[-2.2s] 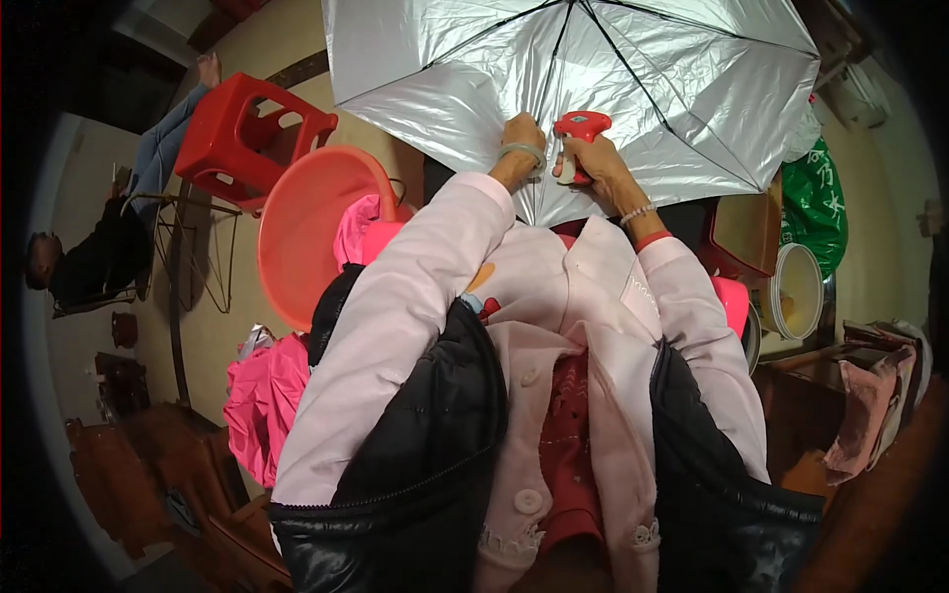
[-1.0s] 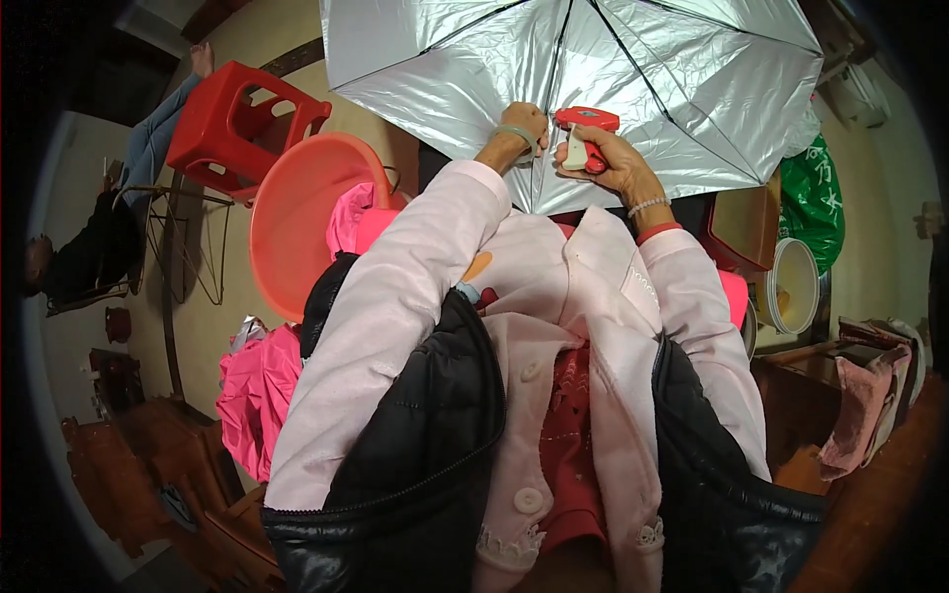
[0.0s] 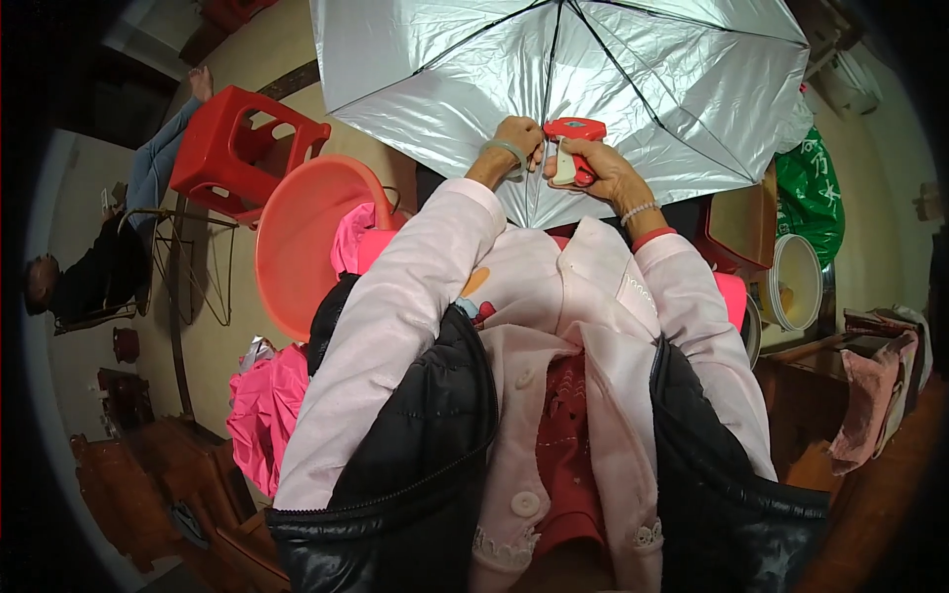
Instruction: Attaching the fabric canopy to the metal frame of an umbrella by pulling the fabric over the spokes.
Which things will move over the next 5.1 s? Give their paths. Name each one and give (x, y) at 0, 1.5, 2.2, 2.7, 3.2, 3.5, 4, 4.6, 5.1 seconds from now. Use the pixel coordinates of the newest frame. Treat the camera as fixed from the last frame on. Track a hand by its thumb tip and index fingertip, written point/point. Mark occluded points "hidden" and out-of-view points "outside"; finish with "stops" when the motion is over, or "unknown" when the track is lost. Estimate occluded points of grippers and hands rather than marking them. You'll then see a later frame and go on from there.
open silver umbrella: (560, 56) (562, 13) (561, 12) (562, 11) (562, 12) (564, 14) (565, 22) (561, 29) (552, 26)
red tagging gun: (575, 139) (573, 140) (571, 141) (573, 141) (575, 140) (573, 137) (615, 88) (599, 104) (640, 117)
left hand: (539, 135)/(544, 144) (538, 136)/(543, 146) (538, 137)/(541, 145) (539, 136)/(541, 145) (540, 137)/(542, 148) (539, 136)/(537, 143) (453, 102)/(448, 100) (529, 126)/(514, 122) (509, 114)/(498, 111)
right hand: (564, 141)/(555, 144) (561, 144)/(553, 146) (560, 146)/(547, 149) (561, 146)/(549, 149) (562, 146)/(560, 151) (560, 143)/(555, 145) (611, 110)/(628, 101) (595, 122)/(600, 128) (624, 118)/(620, 118)

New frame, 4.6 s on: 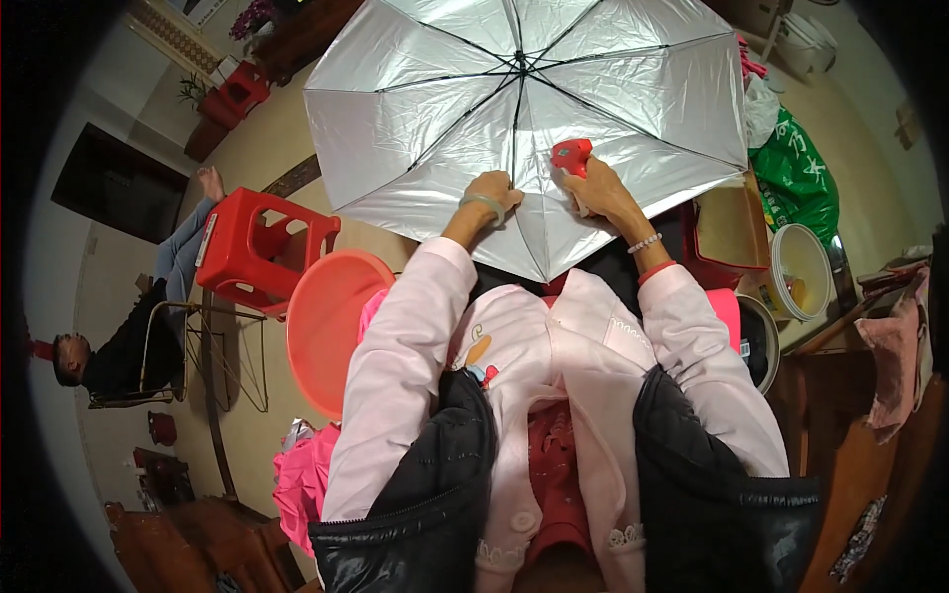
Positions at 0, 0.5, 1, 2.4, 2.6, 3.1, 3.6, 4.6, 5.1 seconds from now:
open silver umbrella: (523, 95) (515, 94) (512, 90) (517, 127) (521, 130) (519, 135) (517, 133) (511, 88) (511, 85)
red tagging gun: (571, 160) (611, 161) (583, 176) (552, 198) stops
left hand: (515, 194)/(502, 194) (495, 187)/(485, 186) (525, 193)/(514, 194) (527, 206)/(524, 212) (526, 199)/(533, 207) (523, 200)/(532, 204) (528, 199)/(537, 206) (524, 201)/(530, 209) (523, 201)/(527, 206)
right hand: (570, 178)/(577, 182) (597, 166)/(594, 168) (570, 184)/(568, 184) (544, 200)/(537, 205) (551, 199)/(545, 206) (551, 201)/(543, 206) (545, 206)/(540, 212) stops

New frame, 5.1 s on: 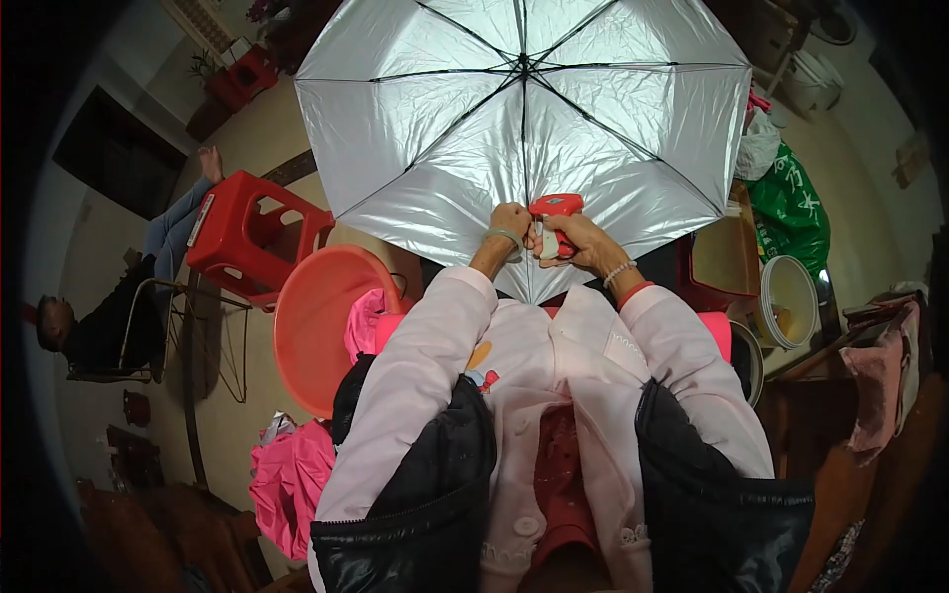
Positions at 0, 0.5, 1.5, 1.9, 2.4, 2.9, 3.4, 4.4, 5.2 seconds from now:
red tagging gun: (556, 213) (559, 214) (557, 216) (557, 215) (558, 216) (560, 215) (558, 215) (559, 213) (585, 146)
left hand: (525, 213)/(527, 218) (530, 213)/(531, 218) (525, 213)/(528, 219) (528, 214)/(534, 221) (533, 214)/(533, 219) (534, 214)/(535, 219) (529, 213)/(532, 221) (531, 211)/(534, 221) (424, 176)/(416, 168)
right hand: (545, 223)/(537, 228) (548, 224)/(540, 227) (546, 225)/(539, 228) (547, 223)/(538, 229) (548, 225)/(540, 228) (548, 224)/(542, 228) (548, 224)/(541, 227) (547, 224)/(543, 229) (588, 167)/(595, 155)

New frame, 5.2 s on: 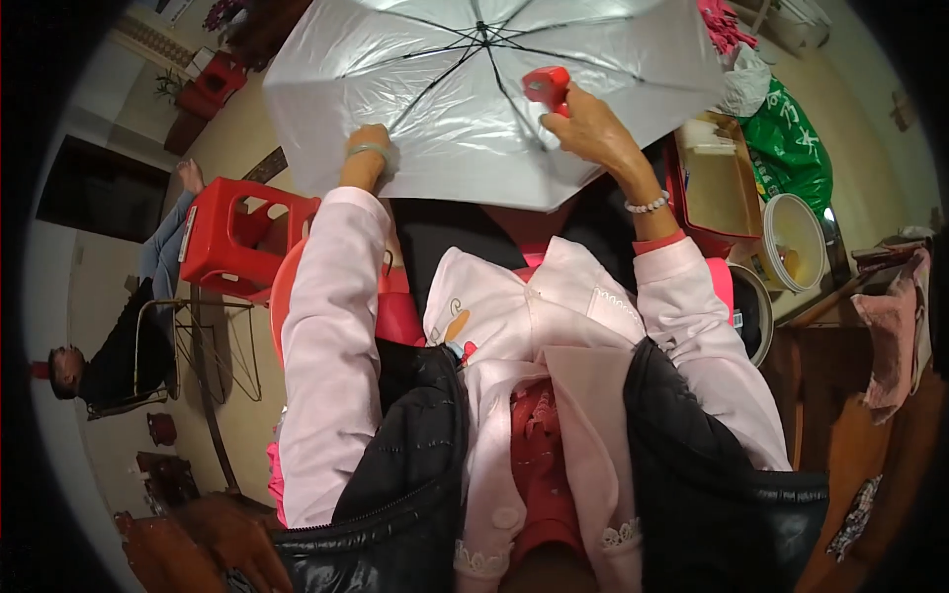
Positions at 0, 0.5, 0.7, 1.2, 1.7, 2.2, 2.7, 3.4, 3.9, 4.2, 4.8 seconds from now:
open silver umbrella: (488, 67) (488, 71) (488, 71) (498, 88) (499, 101) (502, 97) (497, 102) (495, 99) (494, 80) (486, 63) (488, 54)
red tagging gun: (547, 92) (573, 125) (583, 131) (536, 151) (525, 167) (535, 169) (534, 169) stops
left hand: (391, 149)/(383, 144) (515, 164)/(498, 158) (491, 166)/(481, 161) (478, 157)/(473, 160) (487, 166)/(486, 162) (498, 174)/(505, 180) (502, 177)/(508, 179) (500, 175)/(504, 182) stops
right hand: (553, 114)/(561, 100) (560, 138)/(562, 144) (567, 136)/(561, 139) (523, 159)/(520, 161) (513, 176)/(510, 181) (525, 171)/(517, 174) (524, 173)/(516, 177) (525, 174)/(518, 180) (518, 181)/(510, 185) stops

